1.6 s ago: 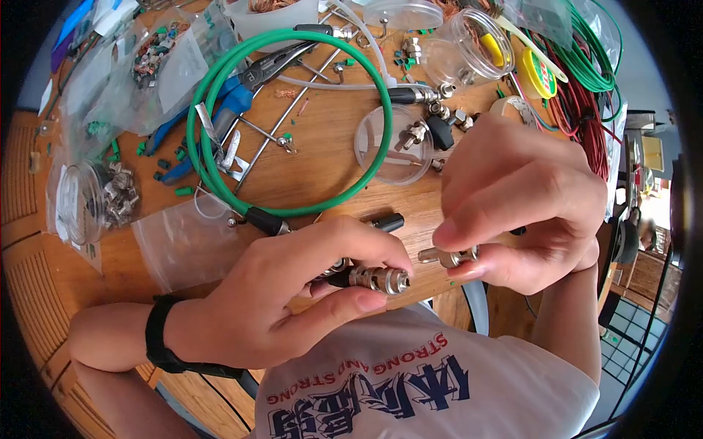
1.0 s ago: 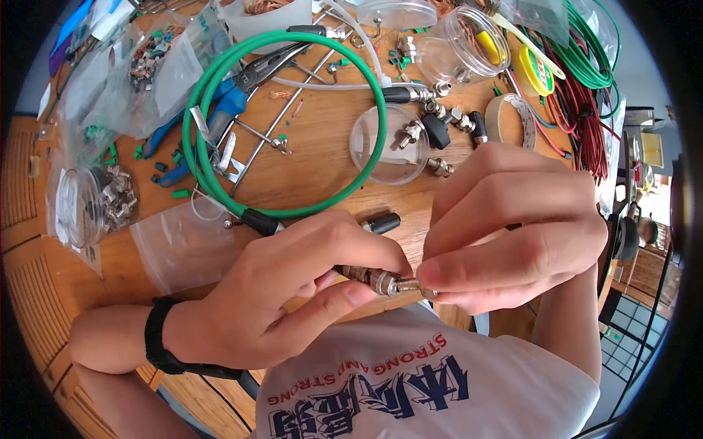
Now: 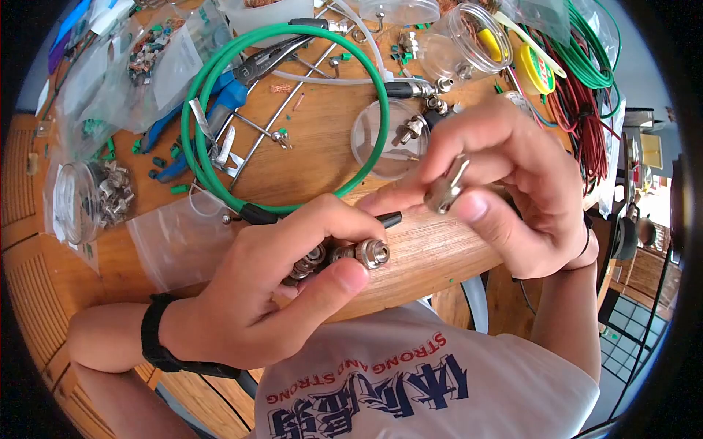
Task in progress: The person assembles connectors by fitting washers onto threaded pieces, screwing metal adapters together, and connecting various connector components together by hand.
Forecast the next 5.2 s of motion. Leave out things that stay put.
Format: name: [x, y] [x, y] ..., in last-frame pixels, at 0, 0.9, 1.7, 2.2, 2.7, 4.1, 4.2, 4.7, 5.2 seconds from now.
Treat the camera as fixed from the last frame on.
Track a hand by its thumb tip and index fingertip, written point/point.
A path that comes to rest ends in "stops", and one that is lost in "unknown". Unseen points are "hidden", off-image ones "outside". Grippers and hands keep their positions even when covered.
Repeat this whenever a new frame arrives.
bunch of BNC connectors with black sleeves: [332, 257] [332, 261] [331, 272] [333, 271] [333, 272] [315, 280] stops
silver BNC adapter with narrow stem: [446, 187] [429, 232] [411, 249] [409, 248] [410, 254] [385, 259] stops
left hand: [360, 266]/[359, 251] [370, 276]/[358, 251] [368, 285]/[353, 262] [361, 290]/[349, 264] [366, 291]/[353, 265] [372, 280]/[356, 274] [371, 274]/[355, 275] [374, 266]/[357, 283] [375, 261]/[355, 283]
right hand: [452, 212]/[434, 170] [441, 264]/[433, 214] [425, 263]/[418, 232] [422, 266]/[417, 232] [421, 267]/[415, 237] [419, 297]/[412, 240] [431, 295]/[432, 226] [459, 349]/[467, 331] unknown

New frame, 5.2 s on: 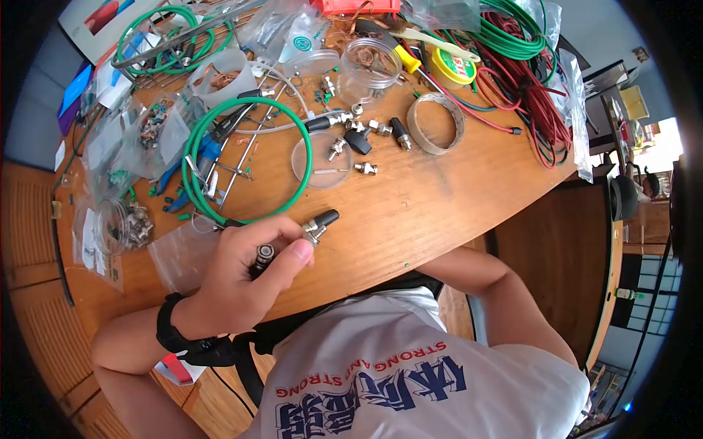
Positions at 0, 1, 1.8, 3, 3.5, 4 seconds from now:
bunch of BNC connectors with black sleeves: [267, 257] [276, 264] [278, 269] [282, 264] stops
silver BNC adapter with narrow stem: [313, 237] [323, 247] [326, 252] [327, 244] stops
left hand: [304, 240]/[300, 263] [315, 257]/[309, 256] [316, 266]/[311, 261] [319, 262]/[311, 262] [316, 257]/[306, 261] [316, 258]/[307, 261]

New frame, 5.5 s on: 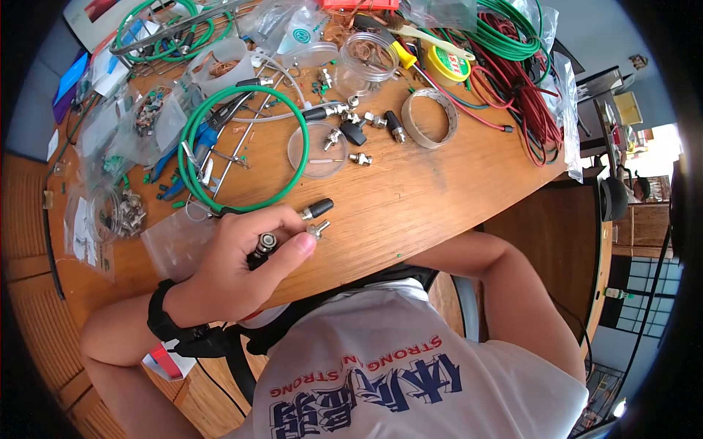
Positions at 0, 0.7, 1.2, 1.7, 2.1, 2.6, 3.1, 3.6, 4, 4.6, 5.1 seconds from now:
silver BNC adapter with narrow stem: [316, 230] [314, 232] [314, 233] [310, 228] [311, 222] [311, 218] [306, 219] [313, 222] stops
silver connector with black tapered boot: [394, 126] [394, 126] [394, 126] [402, 134] [373, 188] [350, 177] [345, 199] [354, 209] [354, 203] [352, 213] [353, 213]
left hand: [309, 242]/[302, 250] [306, 245]/[296, 253] [304, 244]/[295, 251] [298, 233]/[293, 250] [295, 233]/[292, 241] [289, 229]/[291, 247] [297, 237]/[289, 239] [302, 243]/[293, 225] stops

